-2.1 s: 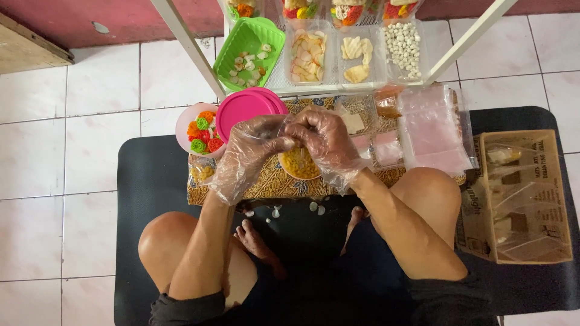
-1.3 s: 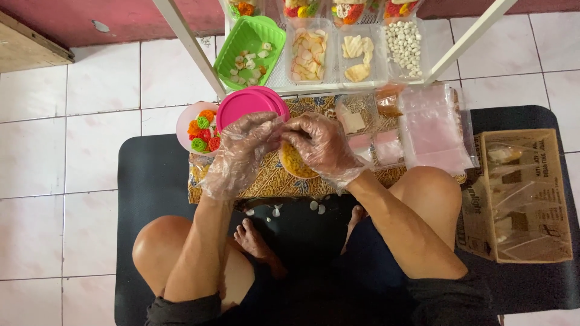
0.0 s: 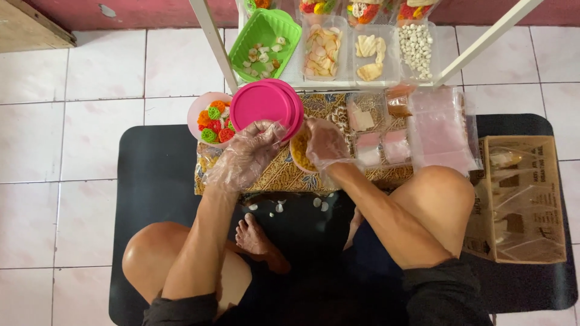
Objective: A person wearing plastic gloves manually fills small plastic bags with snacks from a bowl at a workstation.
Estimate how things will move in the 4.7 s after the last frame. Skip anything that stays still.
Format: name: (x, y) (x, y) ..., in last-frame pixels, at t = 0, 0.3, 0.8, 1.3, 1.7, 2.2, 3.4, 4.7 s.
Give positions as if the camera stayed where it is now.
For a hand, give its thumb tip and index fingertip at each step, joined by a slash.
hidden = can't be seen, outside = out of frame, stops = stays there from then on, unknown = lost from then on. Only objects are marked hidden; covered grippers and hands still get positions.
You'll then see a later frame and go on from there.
small clear plastic bag: (271, 134) (270, 132) (268, 131) (266, 132) (268, 132) (274, 136) (296, 137) (282, 138)
small metal spoon: hidden hidden hidden hidden (309, 147) (313, 145) (311, 124) (313, 145)
left hand: (274, 131)/(273, 125) (271, 133)/(270, 124) (266, 133)/(267, 123) (267, 134)/(265, 125) (268, 134)/(266, 126) (277, 134)/(276, 126) (285, 129)/(293, 130) (281, 133)/(277, 129)
right hand: (308, 130)/(304, 134) (319, 116)/(316, 119) (314, 127)/(306, 126) (316, 130)/(316, 125) (313, 130)/(314, 127) (320, 127)/(318, 123) (311, 117)/(312, 114) (322, 131)/(321, 127)

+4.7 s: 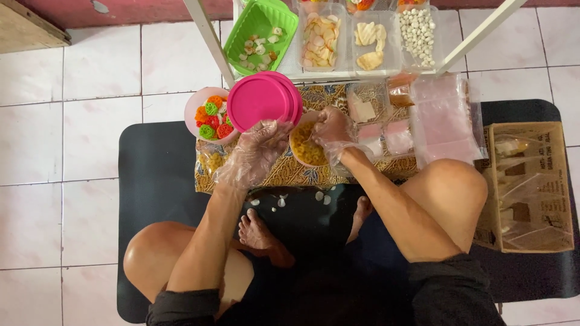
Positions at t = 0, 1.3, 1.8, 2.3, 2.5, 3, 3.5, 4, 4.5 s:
small clear plastic bag: (277, 131) (275, 130) (280, 129) (280, 128) (282, 129) (290, 132) (291, 129) (291, 131) (283, 132)
small metal spoon: (311, 138) (311, 131) (324, 122) (325, 122) (324, 121) (311, 115) stops
left hand: (276, 126)/(272, 123) (274, 124)/(272, 122) (277, 123)/(276, 121) (277, 123)/(275, 122) (278, 124)/(274, 122) (286, 130)/(287, 127) (281, 126)/(285, 124) (273, 122)/(291, 125) (274, 128)/(281, 125)
right hand: (319, 123)/(319, 119) (320, 118)/(321, 113) (340, 103)/(343, 96) (338, 105)/(340, 98) (339, 104)/(342, 95) (328, 100)/(331, 90) (323, 103)/(323, 97) (306, 116)/(304, 115) (329, 99)/(328, 96)

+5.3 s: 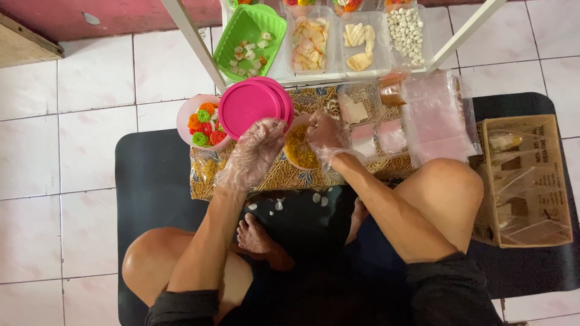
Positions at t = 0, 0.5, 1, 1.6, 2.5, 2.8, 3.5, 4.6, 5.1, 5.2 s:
small clear plastic bag: (272, 129) (271, 129) (269, 128) (271, 129) (272, 128) (272, 129) (285, 134) (268, 133) stops
small metal spoon: (303, 134) (304, 140) (308, 135) (316, 127) (318, 126) (315, 126) (302, 119) (328, 105) (309, 143) (309, 143)
left hand: (263, 124)/(270, 123) (261, 124)/(265, 123) (261, 125)/(264, 123) (263, 124)/(267, 120) (266, 123)/(267, 122) (267, 123)/(269, 121) (278, 130)/(283, 129) (256, 123)/(270, 122) stops
right hand: (310, 123)/(309, 127) (301, 127)/(311, 128) (311, 120)/(313, 117) (324, 112)/(325, 108) (327, 111)/(329, 106) (324, 111)/(327, 105) (318, 102)/(320, 93) (322, 103)/(320, 102) (319, 114)/(312, 120) (318, 114)/(312, 121)

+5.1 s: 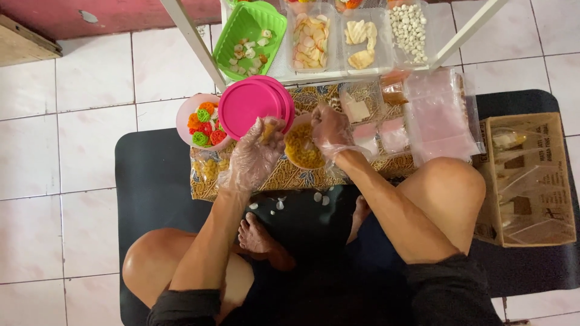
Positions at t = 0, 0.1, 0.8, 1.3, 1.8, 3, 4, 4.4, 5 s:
small clear plastic bag: (269, 130) (268, 131) (267, 129) (267, 129) (267, 129) (267, 129) (282, 133) (291, 136) (281, 136)
small metal spoon: (310, 142) (310, 142) (304, 143) (311, 144) (306, 141) (309, 131) (317, 113) (304, 121) (302, 114)
left hand: (256, 119)/(271, 119) (256, 119)/(270, 119) (255, 120)/(267, 119) (255, 119)/(267, 118) (256, 119)/(268, 117) (255, 120)/(268, 117) (275, 128)/(283, 125) (284, 128)/(289, 130) (270, 125)/(276, 128)
right hand: (320, 113)/(313, 119) (319, 113)/(313, 119) (306, 128)/(308, 127) (319, 115)/(319, 113) (314, 125)/(311, 123) (317, 115)/(318, 112) (336, 99)/(339, 90) (316, 102)/(316, 95) (321, 96)/(317, 97)

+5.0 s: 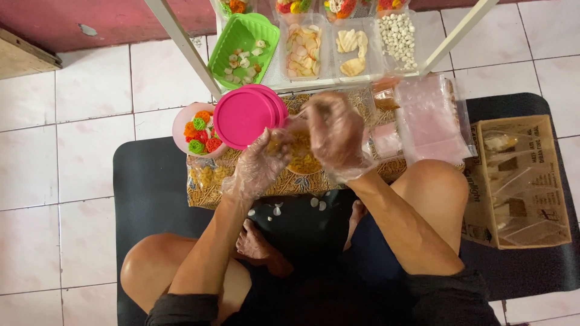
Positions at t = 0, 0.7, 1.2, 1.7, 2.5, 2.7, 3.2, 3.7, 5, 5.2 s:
small clear plastic bag: (275, 142) (266, 140) (265, 140) stops
small metal spoon: (295, 120) (299, 139) (300, 147) hidden hidden hidden hidden hidden (305, 141) (304, 142)
left hand: (265, 132)/(271, 134) (253, 128)/(266, 127) (252, 128)/(265, 127) stops
right hand: (314, 103)/(309, 104) (301, 138)/(285, 133) (303, 133)/(303, 131) (302, 132)/(293, 132) (307, 127)/(305, 128) (305, 131)/(303, 128) (311, 123)/(310, 124) (307, 132)/(301, 130) (310, 124)/(308, 124) (311, 128)/(310, 128)

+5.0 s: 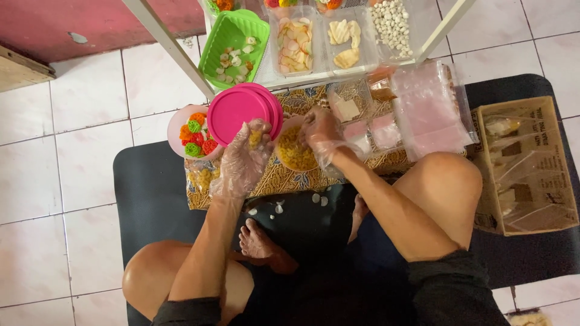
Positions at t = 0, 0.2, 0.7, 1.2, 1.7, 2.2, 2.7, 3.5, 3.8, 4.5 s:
right hand: (304, 121)/(302, 121) (306, 125)/(305, 125) (294, 115)/(290, 120) (290, 134)/(289, 130) (299, 128)/(297, 130) (298, 129)/(288, 129) (300, 131)/(299, 129) (300, 132)/(299, 131) (298, 133)/(298, 133) (302, 121)/(303, 116)

